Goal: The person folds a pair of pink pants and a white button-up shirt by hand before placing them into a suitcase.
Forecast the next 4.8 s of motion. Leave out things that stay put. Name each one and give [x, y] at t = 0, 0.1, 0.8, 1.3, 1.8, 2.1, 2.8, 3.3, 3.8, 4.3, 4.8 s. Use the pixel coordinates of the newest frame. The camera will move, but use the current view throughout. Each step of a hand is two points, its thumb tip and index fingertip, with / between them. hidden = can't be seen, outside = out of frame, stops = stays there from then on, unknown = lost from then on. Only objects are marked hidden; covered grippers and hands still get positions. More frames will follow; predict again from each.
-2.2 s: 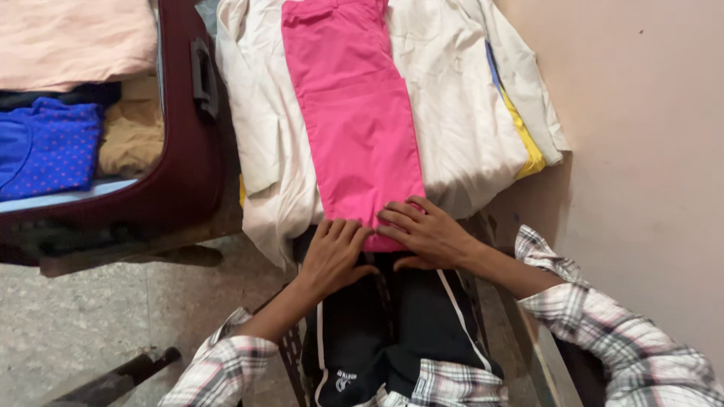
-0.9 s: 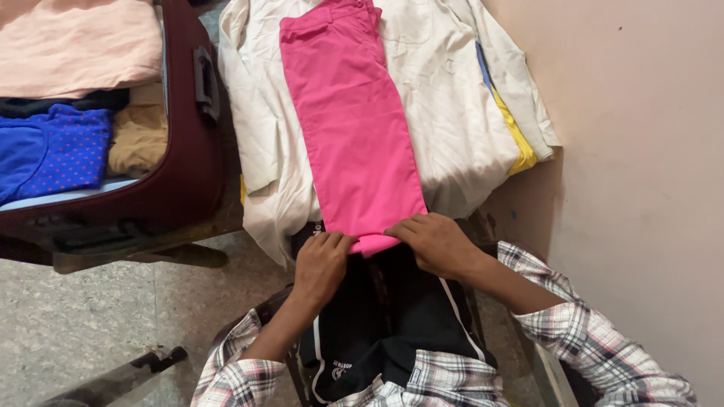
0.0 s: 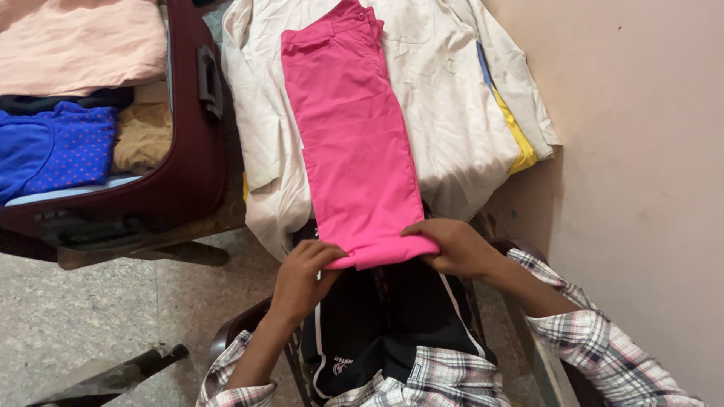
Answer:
pink pants: [354, 136] [352, 134] [353, 176] [356, 205] [352, 186] [353, 174] [347, 174] [346, 178] [345, 185] [350, 185] [357, 181]
left hand: [339, 269]/[342, 254] [334, 260]/[337, 245] [329, 245]/[332, 243] [335, 265]/[344, 272] [308, 197]/[312, 191] [307, 148]/[305, 144] [356, 236]/[335, 192] [347, 265]/[339, 223] [350, 273]/[350, 242] [327, 202]/[295, 174] [328, 155]/[316, 143]
right hand: [424, 255]/[404, 230] [420, 247]/[409, 221] [411, 247]/[398, 238] [406, 268]/[408, 281] [400, 188]/[402, 185] [386, 137]/[387, 132] [381, 221]/[378, 176] [389, 256]/[378, 205] [394, 272]/[374, 228] [383, 182]/[399, 141] [376, 142]/[381, 132]

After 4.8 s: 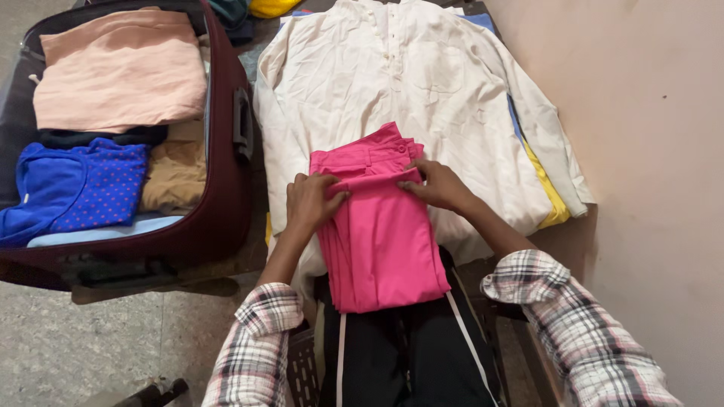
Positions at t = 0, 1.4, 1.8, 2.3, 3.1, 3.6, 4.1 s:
pink pants: [377, 223] [368, 197] [378, 226] [398, 289] [408, 267] [412, 282] [421, 289]
left hand: [349, 195]/[337, 181] [370, 276]/[374, 250] [390, 305]/[383, 274] [275, 236]/[321, 233] [291, 251]/[355, 258] [340, 337]/[351, 264] [321, 359]/[326, 263]
right hand: [399, 185]/[404, 174] [394, 297]/[381, 247] [404, 285]/[388, 266] [419, 299]/[408, 291] [481, 239]/[465, 236] [484, 261]/[470, 264] [493, 261]/[471, 255]

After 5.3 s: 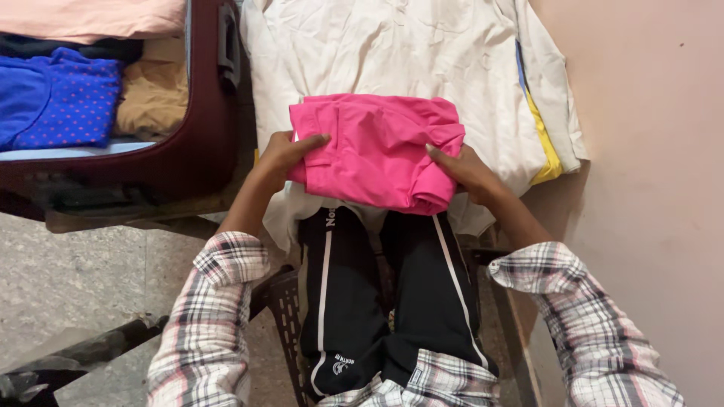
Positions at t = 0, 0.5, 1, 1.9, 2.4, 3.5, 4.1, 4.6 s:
pink pants: [377, 151] [354, 113] [82, 71] [90, 93] [97, 88] [107, 90] [81, 85] [81, 85]
left hand: [325, 136]/[317, 143] [272, 107]/[275, 102] outside/[1, 43] [5, 91]/outside [99, 88]/[68, 55] [98, 89]/[59, 75] [126, 114]/[109, 93] [320, 180]/[301, 159]
right hand: [428, 149]/[431, 148] [439, 119]/[440, 93] [200, 29]/[211, 31] [208, 97]/[178, 50] [137, 133]/[151, 77] [151, 126]/[161, 104] [323, 177]/[312, 136] [459, 181]/[470, 162]

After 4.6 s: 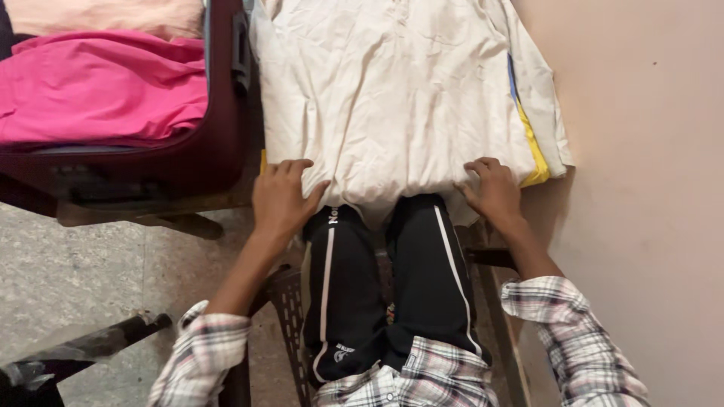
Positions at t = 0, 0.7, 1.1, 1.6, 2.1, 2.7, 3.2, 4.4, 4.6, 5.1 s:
white button-up shirt: [402, 77] [408, 80] [399, 87] [395, 97] [421, 200] [410, 257] [396, 260] stops
left hand: [327, 181]/[310, 161] [326, 185]/[315, 175] [306, 164]/[303, 169] [264, 138]/[269, 140] [357, 353]/[362, 346] [351, 274]/[326, 262] [371, 209]/[355, 199] [378, 189]/[374, 185] [381, 193]/[378, 190] [384, 189]/[385, 187]
right hand: [458, 184]/[468, 166] [465, 161]/[471, 160] [495, 140]/[492, 146] [533, 128]/[524, 129] [518, 341]/[493, 337] [527, 335]/[503, 327] [404, 204]/[417, 195] [420, 170]/[416, 168] [420, 176]/[410, 177] [412, 182]/[405, 175]

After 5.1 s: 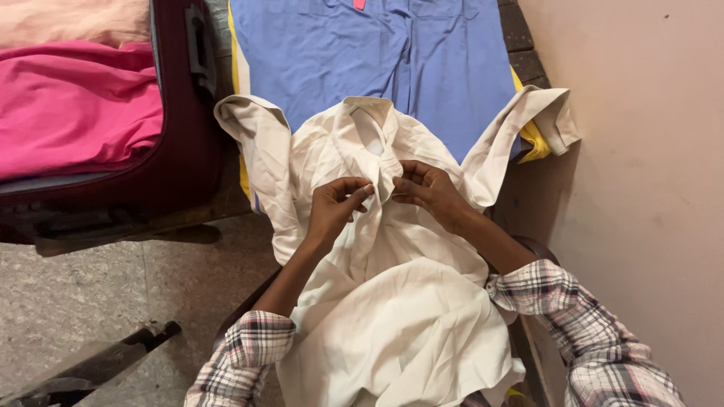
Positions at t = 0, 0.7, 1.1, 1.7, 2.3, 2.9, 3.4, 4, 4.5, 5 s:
right hand: [399, 180]/[392, 171] [408, 165]/[404, 154] [393, 190]/[386, 180] [387, 200]/[383, 192] [389, 195]/[385, 194] [385, 193]/[390, 193] [386, 195]/[384, 190] [386, 199]/[385, 193] stops

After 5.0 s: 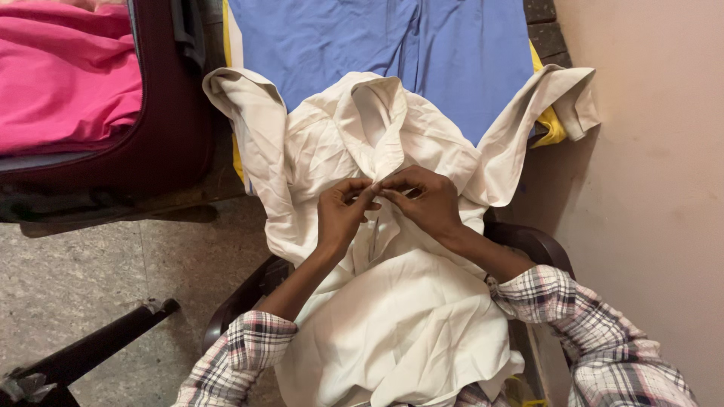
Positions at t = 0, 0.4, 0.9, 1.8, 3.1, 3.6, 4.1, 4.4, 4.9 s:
left hand: [374, 187]/[375, 186] [374, 184]/[381, 186] [372, 184]/[363, 177] [369, 182]/[359, 186] [374, 188]/[371, 183] [372, 187]/[377, 190] [371, 179]/[374, 183] [370, 176]/[378, 173] [381, 183]/[373, 177]
right hand: [383, 190]/[383, 182] [382, 190]/[386, 183] [381, 189]/[385, 181] [381, 186]/[382, 178] [383, 186]/[386, 180] [381, 187]/[385, 181] [378, 192]/[383, 186] [377, 197]/[380, 181] [403, 183]/[385, 172]

